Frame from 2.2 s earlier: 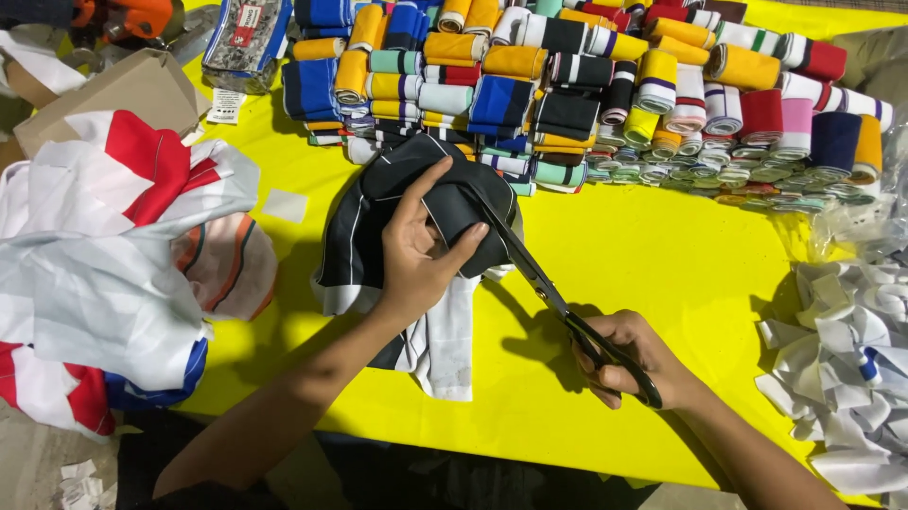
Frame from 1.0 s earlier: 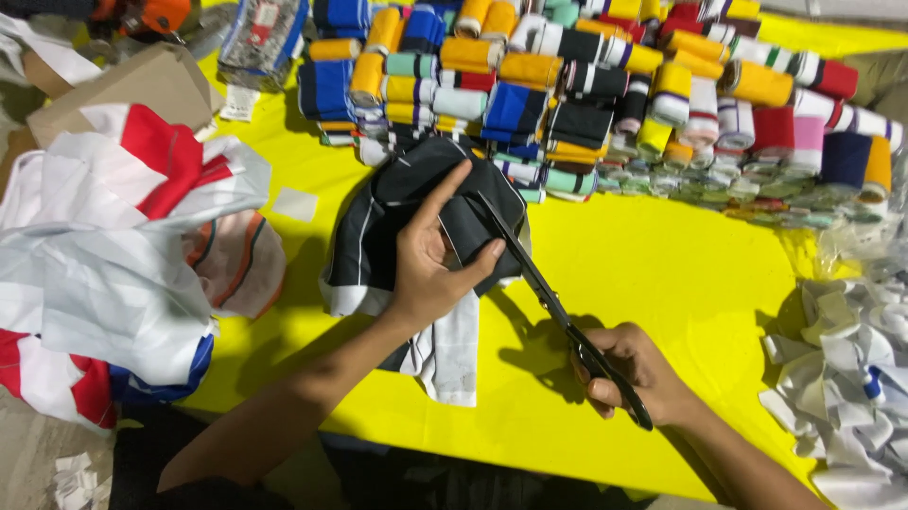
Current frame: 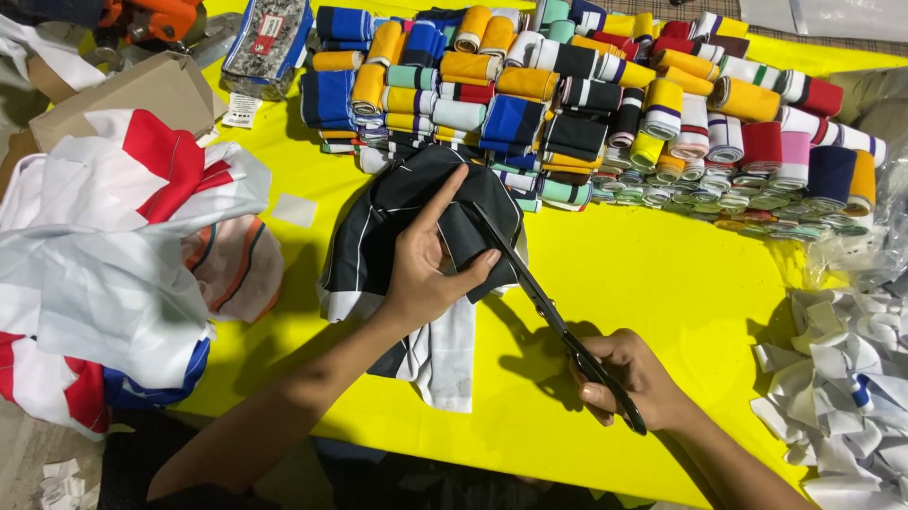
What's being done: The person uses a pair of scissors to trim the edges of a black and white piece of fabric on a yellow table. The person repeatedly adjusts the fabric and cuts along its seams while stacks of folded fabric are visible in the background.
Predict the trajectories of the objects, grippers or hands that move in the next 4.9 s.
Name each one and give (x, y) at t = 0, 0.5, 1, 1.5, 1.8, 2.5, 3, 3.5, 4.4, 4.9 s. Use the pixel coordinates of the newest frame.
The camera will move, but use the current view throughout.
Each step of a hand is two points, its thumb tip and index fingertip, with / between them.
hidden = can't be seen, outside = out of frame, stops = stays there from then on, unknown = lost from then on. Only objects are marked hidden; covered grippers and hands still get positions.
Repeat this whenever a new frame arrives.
large black scissors: (549, 310) (551, 309) (548, 309) (547, 309) (549, 311) (634, 261) (602, 276) (639, 244) (646, 252) (570, 289)
black and white fabric piece: (420, 264) (420, 262) (420, 263) (420, 262) (419, 265) (440, 288) (446, 288) (454, 288) (450, 293) (446, 287)
left hand: (497, 257)/(464, 170) (501, 262)/(468, 172) (500, 262)/(467, 173) (499, 263)/(467, 173) (458, 225)/(433, 163) (557, 394)/(580, 376) (542, 321)/(561, 301) (544, 310)/(572, 274) (504, 266)/(507, 213) (480, 232)/(465, 177)
right hand: (580, 393)/(586, 397) (589, 394)/(583, 394) (581, 393)/(581, 395) (567, 385)/(587, 396) (597, 399)/(595, 400) (578, 339)/(594, 336) (572, 333)/(586, 330) (584, 300)/(605, 306) (585, 310)/(607, 312) (605, 366)/(619, 380)

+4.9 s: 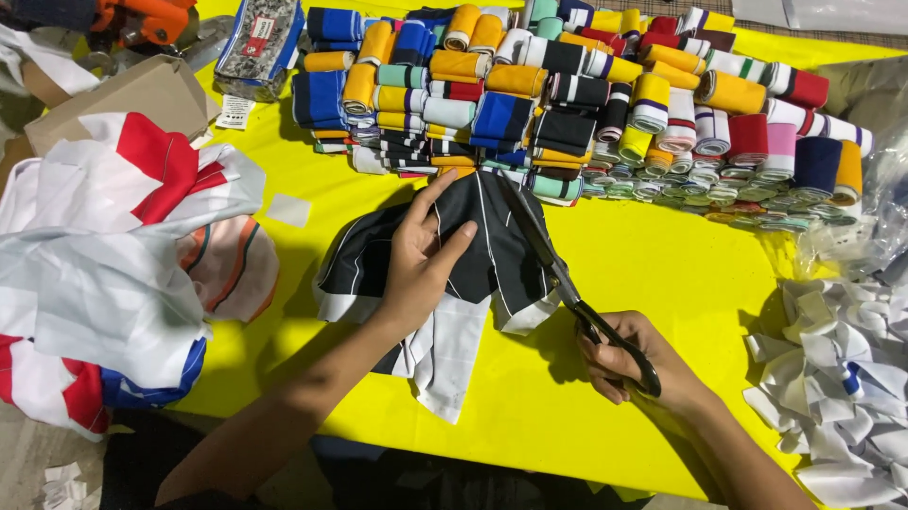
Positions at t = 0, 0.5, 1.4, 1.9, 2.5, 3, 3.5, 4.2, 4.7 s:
large black scissors: (562, 280) (555, 295) (564, 311) (557, 310) stops
left hand: (472, 225)/(457, 171) (474, 230)/(453, 178) (461, 218)/(414, 156) (485, 243)/(424, 159) (501, 258)/(455, 178) (503, 258)/(457, 176) (504, 257)/(456, 172) (509, 268)/(463, 178) (516, 276)/(469, 180)
right hand: (597, 355)/(612, 370) (573, 347)/(592, 371) (657, 381)/(602, 402) (636, 388)/(593, 396) (587, 383)/(577, 389) (581, 383)/(580, 388) (577, 382)/(577, 390) (575, 381)/(584, 388) (590, 386)/(583, 389)

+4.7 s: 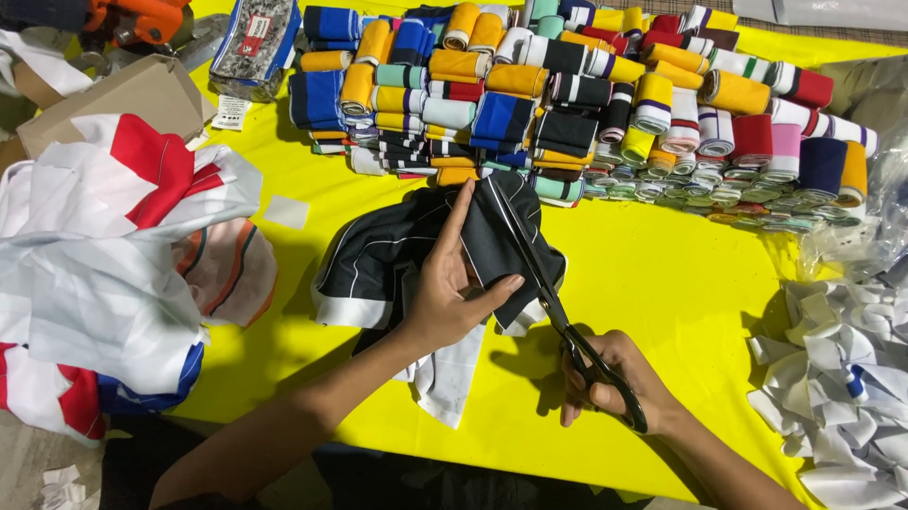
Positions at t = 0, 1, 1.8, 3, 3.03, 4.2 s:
left hand: (517, 281)/(469, 183) (524, 290)/(470, 190) (508, 274)/(473, 191) (497, 256)/(465, 182) stops
right hand: (593, 393)/(584, 394) (572, 385)/(578, 397) (575, 378)/(577, 398) (588, 401)/(579, 400) (588, 400)/(580, 400) (573, 392)/(576, 401)

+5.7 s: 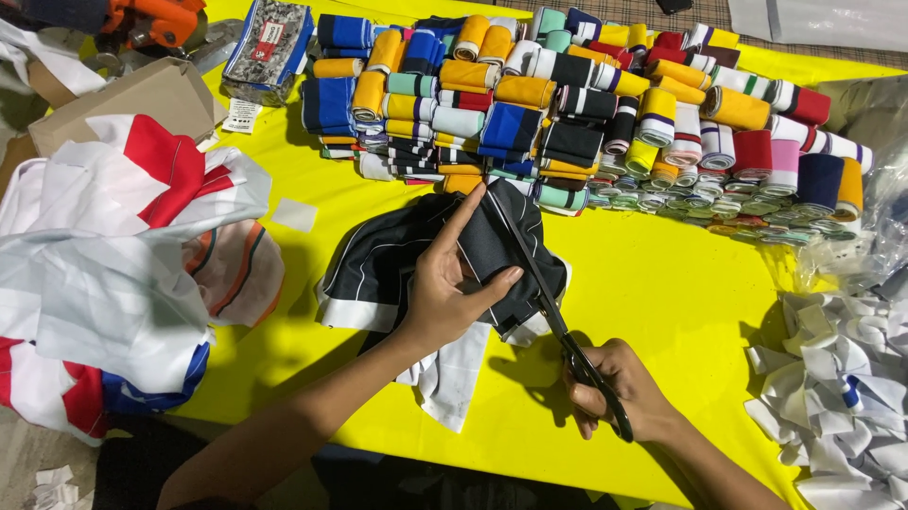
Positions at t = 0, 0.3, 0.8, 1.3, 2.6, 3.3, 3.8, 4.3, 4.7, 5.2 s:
large black scissors: (555, 316) (556, 319) (552, 317) (555, 317) (557, 310) (561, 293) (557, 292) stops
black and white fabric piece: (443, 286) (447, 284) (451, 287) (451, 284) (447, 286) (453, 272) (451, 273) (446, 269) stops
left hand: (516, 273)/(482, 189) (503, 252)/(484, 183) (489, 237)/(474, 179) (504, 249)/(484, 181) (518, 244)/(501, 171) (509, 227)/(487, 168) (512, 242)/(486, 168) (512, 242)/(486, 163) stops
right hand: (568, 393)/(578, 404) (570, 387)/(581, 404) (572, 392)/(580, 407) (590, 399)/(590, 406) (595, 386)/(580, 403) (597, 354)/(580, 388) (591, 357)/(582, 386) (579, 349)/(581, 385) stops

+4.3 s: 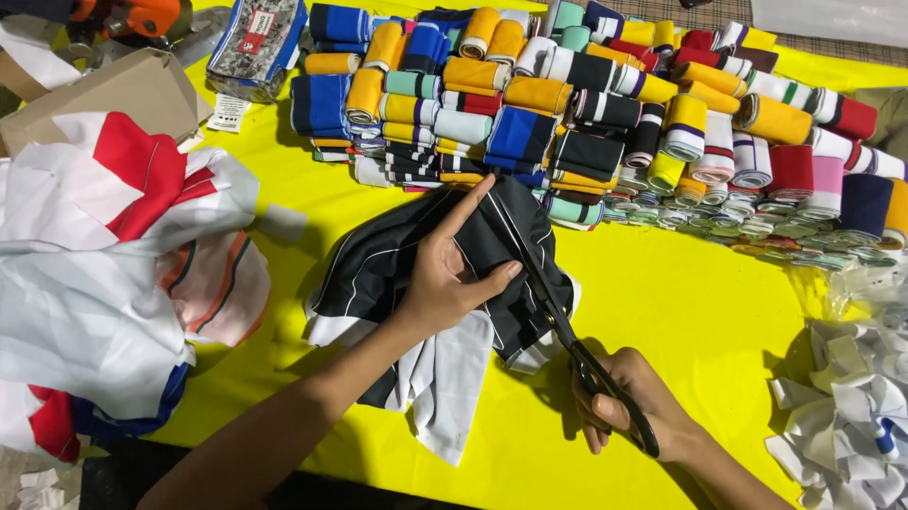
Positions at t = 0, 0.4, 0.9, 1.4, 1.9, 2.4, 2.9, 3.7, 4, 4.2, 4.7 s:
left hand: (518, 269)/(491, 180) (517, 267)/(490, 179) (520, 273)/(490, 177) (520, 276)/(491, 177) (523, 286)/(488, 179) (522, 284)/(488, 175) (520, 275)/(491, 178) (499, 250)/(493, 188) (506, 254)/(491, 187) (508, 258)/(481, 182) (514, 264)/(481, 180)
right hand: (591, 399)/(590, 429) (587, 396)/(594, 427) (589, 401)/(590, 424) (582, 395)/(593, 427) (596, 398)/(606, 422) (587, 397)/(595, 424) (587, 394)/(600, 419) (606, 409)/(608, 426) (604, 409)/(608, 432) (606, 410)/(610, 428) (605, 396)/(602, 422)

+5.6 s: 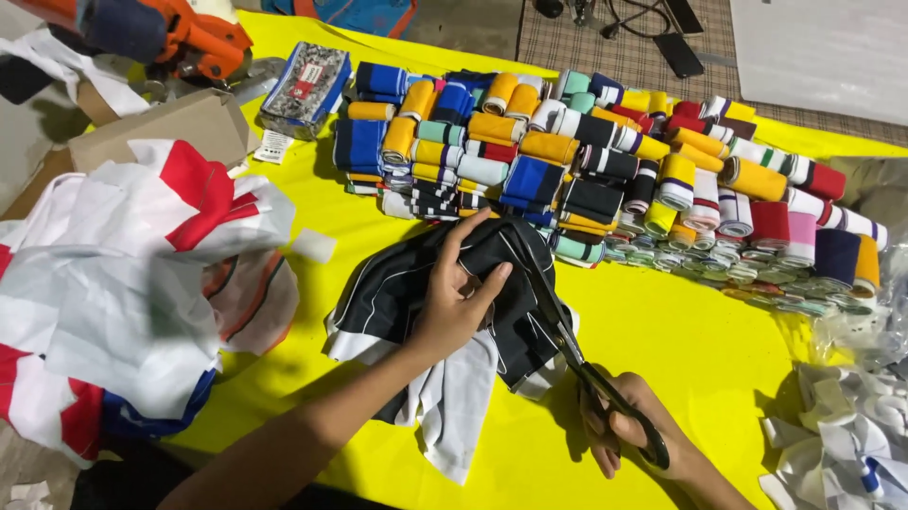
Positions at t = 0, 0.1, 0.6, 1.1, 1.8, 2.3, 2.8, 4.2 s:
large black scissors: (570, 347) (571, 345) (571, 349) (574, 351) (613, 354) (669, 306) stops
black and white fabric piece: (453, 323) (452, 322) (451, 322) (455, 320) (452, 322) (466, 324) (487, 334) (479, 332)
left hand: (506, 272)/(490, 215) (504, 268)/(489, 217) (516, 278)/(497, 225) (522, 293)/(503, 223) (479, 249)/(461, 211) (554, 358)/(577, 307) (524, 296)/(512, 217) (541, 368)/(498, 402)
right hand: (608, 415)/(605, 450) (607, 413)/(606, 447) (614, 415)/(604, 444) (612, 420)/(606, 450) (648, 432)/(627, 431) (602, 364)/(618, 376) (615, 369)/(620, 378) (606, 381)/(624, 401)

